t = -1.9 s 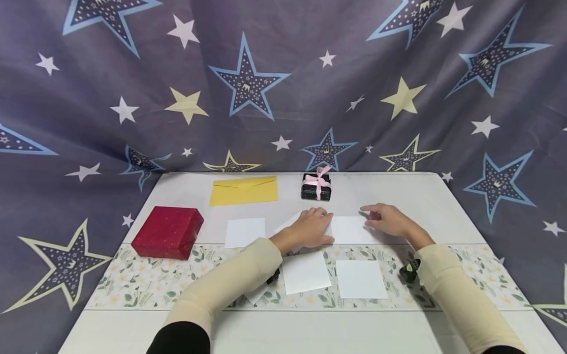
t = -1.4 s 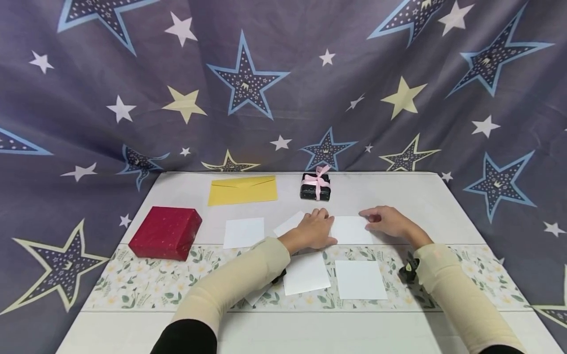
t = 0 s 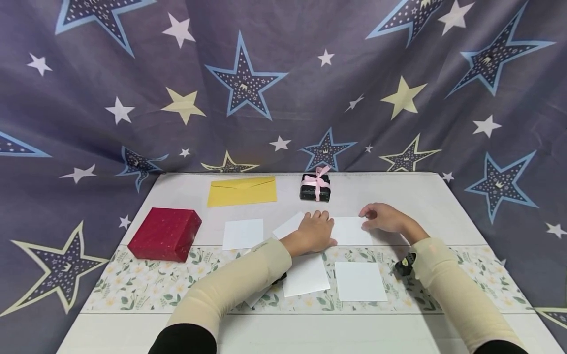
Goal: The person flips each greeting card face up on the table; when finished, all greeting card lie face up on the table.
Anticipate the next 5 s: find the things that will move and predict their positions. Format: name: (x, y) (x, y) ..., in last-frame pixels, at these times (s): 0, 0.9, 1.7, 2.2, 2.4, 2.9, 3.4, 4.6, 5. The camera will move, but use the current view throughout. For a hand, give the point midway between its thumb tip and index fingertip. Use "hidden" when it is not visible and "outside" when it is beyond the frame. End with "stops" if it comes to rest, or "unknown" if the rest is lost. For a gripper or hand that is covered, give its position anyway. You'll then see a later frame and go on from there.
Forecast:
sunflower greeting card: (351, 231) (351, 224) (352, 216) (354, 222) stops
left hand: (328, 230) (326, 215) (331, 216) (333, 224) (333, 226) (333, 230) (333, 233) (337, 285) (335, 288)
right hand: (354, 221) (357, 214) (363, 219) (361, 224) (361, 225) (360, 226) (360, 226) (369, 260) (371, 265)

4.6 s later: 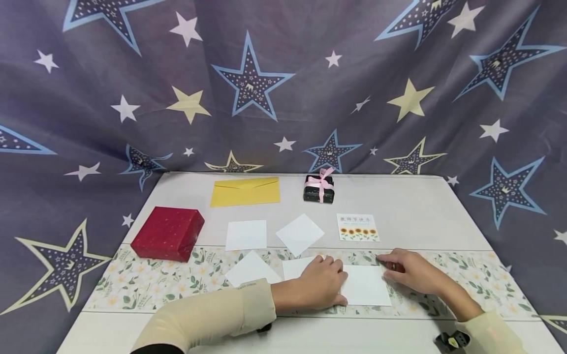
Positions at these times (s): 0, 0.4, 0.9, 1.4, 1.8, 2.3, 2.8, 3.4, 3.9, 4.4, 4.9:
card with long red calligraphy line: (365, 284) (365, 284) (365, 284) (365, 280) (367, 265) (371, 258) (368, 262) (370, 267) (370, 267) (371, 268) (364, 269)
left hand: (340, 288) (339, 291) (338, 291) (342, 272) (335, 265) (343, 252) (344, 261) (340, 269) (343, 269) (342, 268) (333, 260)
right hand: (373, 263) (375, 268) (374, 269) (376, 267) (381, 262) (381, 253) (373, 258) (372, 263) (372, 262) (372, 262) (368, 255)

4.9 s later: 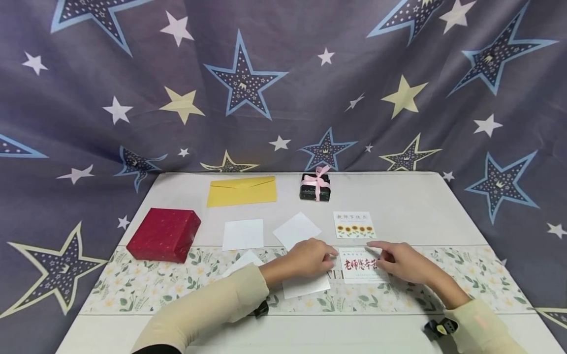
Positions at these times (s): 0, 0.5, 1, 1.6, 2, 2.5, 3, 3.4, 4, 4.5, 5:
card with four red characters: (297, 231) (297, 231) (297, 231) (297, 231) (297, 231) (297, 231) (295, 233) (296, 230) (299, 218) (306, 216) (306, 219)
left hand: (330, 258) (308, 258) (290, 265) (280, 258) (277, 241) (276, 241) (276, 242) (274, 240) (277, 219) (284, 224) (287, 226)
right hand: (364, 252) (341, 254) (317, 259) (311, 250) (308, 226) (306, 227) (303, 223) (303, 219) (314, 211) (315, 211) (312, 215)

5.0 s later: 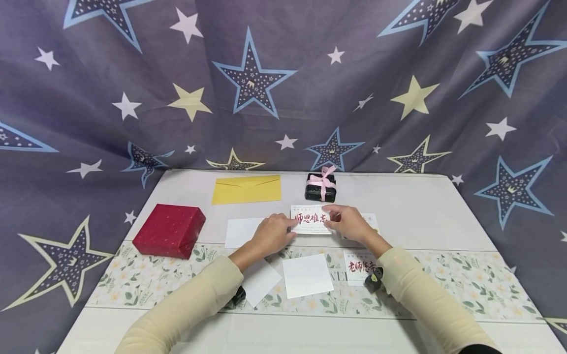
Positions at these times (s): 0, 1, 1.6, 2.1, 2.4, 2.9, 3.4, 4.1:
left hand: (292, 226) (292, 232) (290, 233) (282, 245) (280, 260) (282, 277) (282, 281) (280, 266)
right hand: (317, 215) (316, 220) (316, 218) (320, 236) (323, 249) (319, 258) (319, 259) (319, 253)

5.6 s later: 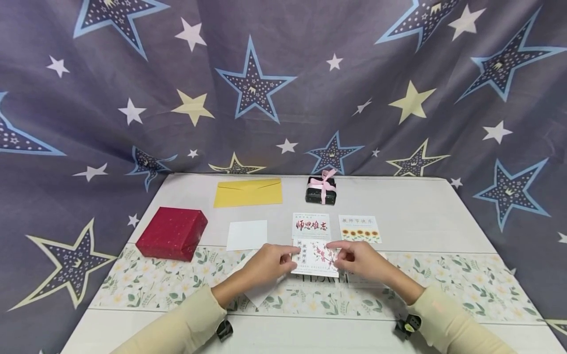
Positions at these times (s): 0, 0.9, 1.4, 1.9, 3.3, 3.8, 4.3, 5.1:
left hand: (293, 257) (295, 266) (295, 265) (279, 244) (225, 241) stops
right hand: (324, 254) (320, 263) (319, 264) (311, 242) (264, 222) (260, 223) (258, 221) (257, 220)

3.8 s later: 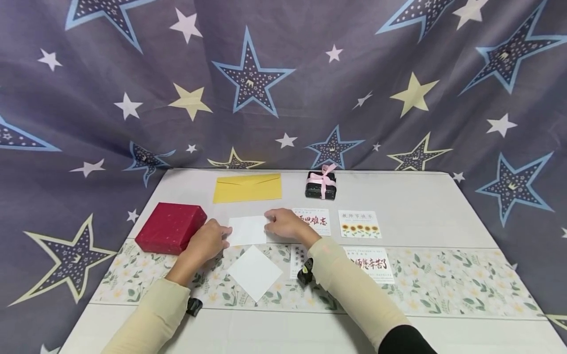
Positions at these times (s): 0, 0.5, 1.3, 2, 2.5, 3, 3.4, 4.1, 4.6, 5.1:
pink flower greeting card: (247, 230) (247, 230) (247, 229) (248, 229) (246, 226) (250, 219) (252, 212) (264, 215) (264, 221) (265, 220)
left hand: (223, 237) (224, 236) (224, 236) (225, 237) (222, 235) (224, 221) (228, 210) (243, 216) (245, 223) (245, 223)
right hand: (259, 219) (258, 217) (256, 216) (256, 213) (255, 216) (259, 211) (263, 202) (270, 214) (270, 221) (270, 221)

